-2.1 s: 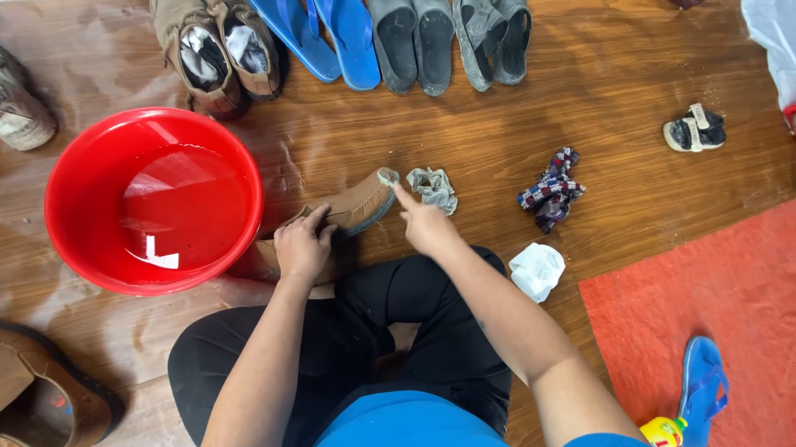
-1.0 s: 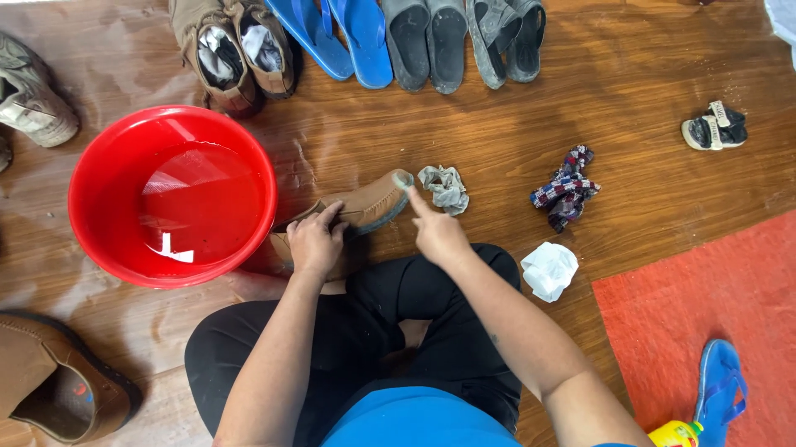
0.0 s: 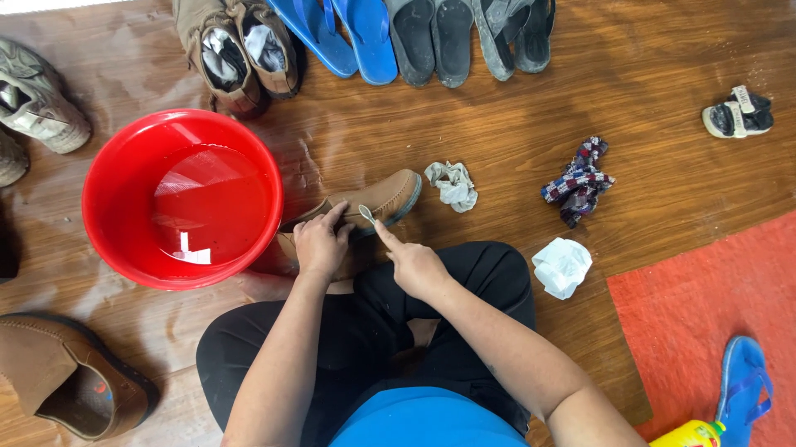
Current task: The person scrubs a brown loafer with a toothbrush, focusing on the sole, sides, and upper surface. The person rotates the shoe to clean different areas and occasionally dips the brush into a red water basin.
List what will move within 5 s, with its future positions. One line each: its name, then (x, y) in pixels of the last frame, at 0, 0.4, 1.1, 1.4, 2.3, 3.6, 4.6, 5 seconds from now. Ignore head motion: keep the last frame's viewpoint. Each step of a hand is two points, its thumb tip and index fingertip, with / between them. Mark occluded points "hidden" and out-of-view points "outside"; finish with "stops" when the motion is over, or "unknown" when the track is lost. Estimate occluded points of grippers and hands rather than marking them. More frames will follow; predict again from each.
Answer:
brown loafer: (353, 212) (353, 209) (338, 202) (339, 203) (353, 213) stops
toothbrush: (381, 230) (446, 185) (425, 190) (417, 196) (414, 190) (449, 177) (406, 199) (418, 176)
left hand: (351, 227)/(346, 204) (346, 218)/(333, 199) (338, 213)/(314, 188) (333, 212)/(318, 190) (360, 233)/(334, 200) (345, 223)/(338, 211) (348, 228)/(340, 219) (348, 230)/(340, 224)
right hand: (391, 256)/(375, 222) (441, 209)/(447, 173) (422, 212)/(428, 182) (417, 215)/(418, 195) (422, 208)/(420, 204) (450, 191)/(451, 193) (413, 214)/(414, 210) (423, 190)/(429, 190)

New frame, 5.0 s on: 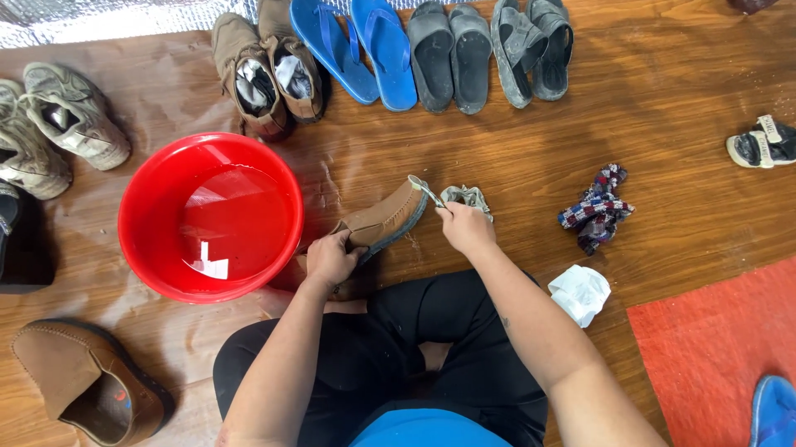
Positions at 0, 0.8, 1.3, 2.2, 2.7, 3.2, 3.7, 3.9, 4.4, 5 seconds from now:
toothbrush: (434, 199) (418, 222) (414, 230) (437, 213) (408, 239) (402, 244) (402, 245) (436, 217) (421, 241) (420, 238)
left hand: (364, 249)/(357, 243) (367, 251)/(356, 251) (365, 251)/(356, 251) (367, 253)/(352, 251) (368, 252)/(353, 249) (367, 249)/(351, 248) (368, 250)/(353, 245) (368, 251)/(353, 246) (367, 241)/(346, 231) (365, 243)/(333, 219)
right hand: (439, 213)/(444, 213) (429, 233)/(432, 244) (422, 244)/(432, 251) (444, 230)/(439, 210) (426, 257)/(414, 237) (418, 264)/(410, 245) (415, 262)/(407, 245) (450, 232)/(441, 220) (435, 252)/(430, 241) (427, 250)/(429, 239)

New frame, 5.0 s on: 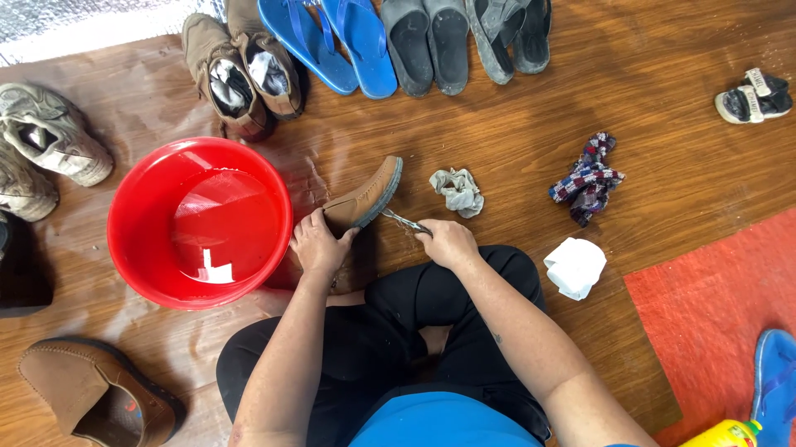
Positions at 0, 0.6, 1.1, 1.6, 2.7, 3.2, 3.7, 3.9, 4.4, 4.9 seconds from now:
toothbrush: (409, 223) (408, 230) (403, 232) (410, 219) (413, 202) (423, 196) (435, 192) (412, 214) (408, 219) (417, 215)
left hand: (357, 234)/(322, 213) (354, 242)/(324, 215) (354, 241)/(322, 214) (356, 242)/(323, 215) (355, 251)/(324, 218) (350, 253)/(330, 219) stops
right hand: (418, 235)/(419, 224) (417, 244)/(420, 239) (413, 247)/(413, 239) (413, 238)/(417, 235) (419, 208)/(423, 227) (426, 205)/(434, 223) (436, 205)/(446, 223) (424, 223)/(434, 234) (422, 226)/(433, 240) (430, 220)/(439, 233)

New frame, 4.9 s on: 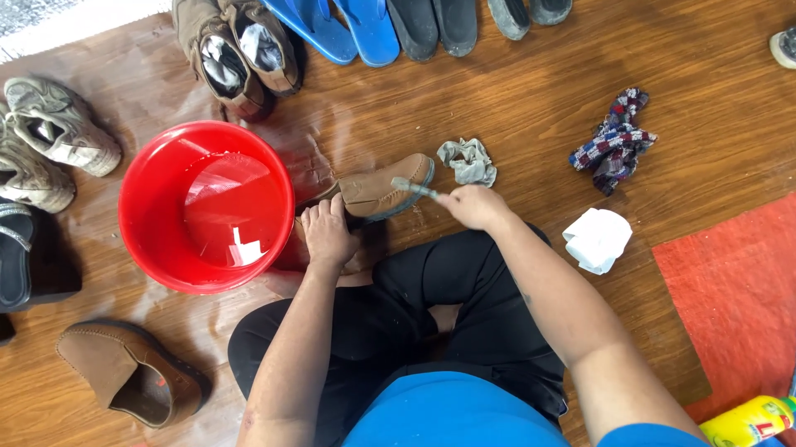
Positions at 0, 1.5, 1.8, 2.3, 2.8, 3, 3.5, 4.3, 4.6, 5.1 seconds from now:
brown loafer: (366, 195) (360, 191) (364, 189) (377, 191) (357, 189) (375, 160) (339, 201) (349, 209) (355, 209) (341, 204)
toothbrush: (424, 191) (431, 161) (422, 168) (421, 144) (452, 123) (479, 112) (414, 208) (382, 235) (390, 242) (451, 219)
left hand: (357, 233)/(340, 198) (361, 228)/(333, 192) (364, 226)/(331, 179) (374, 204)/(375, 171) (410, 167)/(393, 154) (387, 172)/(366, 137) (348, 245)/(325, 215) (360, 259)/(343, 222) (367, 263)/(354, 226) (348, 246)/(327, 215)
right hand: (438, 197)/(449, 210) (440, 172)/(454, 197) (433, 177)/(442, 196) (432, 158)/(438, 178) (455, 140)/(451, 150) (478, 138)/(470, 139) (427, 207)/(419, 202) (391, 230)/(411, 227) (400, 236)/(422, 233) (458, 219)/(483, 219)

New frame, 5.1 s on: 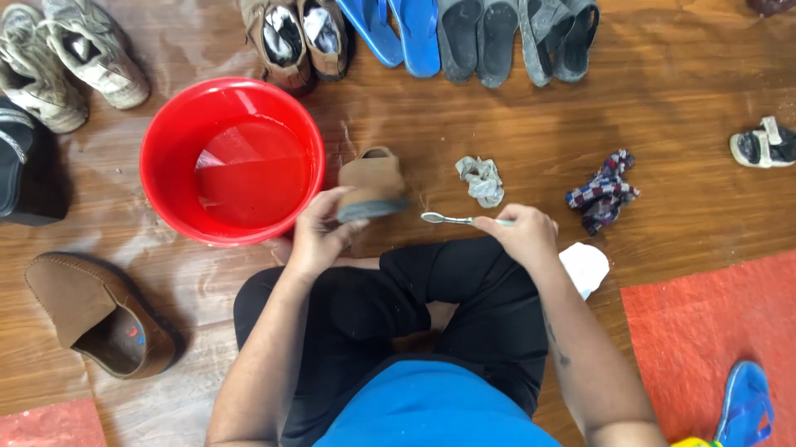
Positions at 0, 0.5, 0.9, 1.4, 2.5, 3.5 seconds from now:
brown loafer: (372, 184) (370, 177) (365, 180) (369, 178) (359, 174) (358, 176)
toothbrush: (466, 220) (399, 220) (399, 222) (421, 210) (387, 216) (408, 195)
left hand: (368, 225)/(356, 191) (361, 219)/(349, 188) (354, 226)/(343, 194) (360, 231)/(351, 197) (361, 215)/(339, 186) (365, 214)/(338, 186)
right hand: (474, 220)/(493, 226) (420, 223)/(432, 222) (418, 227)/(431, 228) (437, 220)/(448, 233) (406, 232)/(405, 222) (423, 227)/(414, 219)

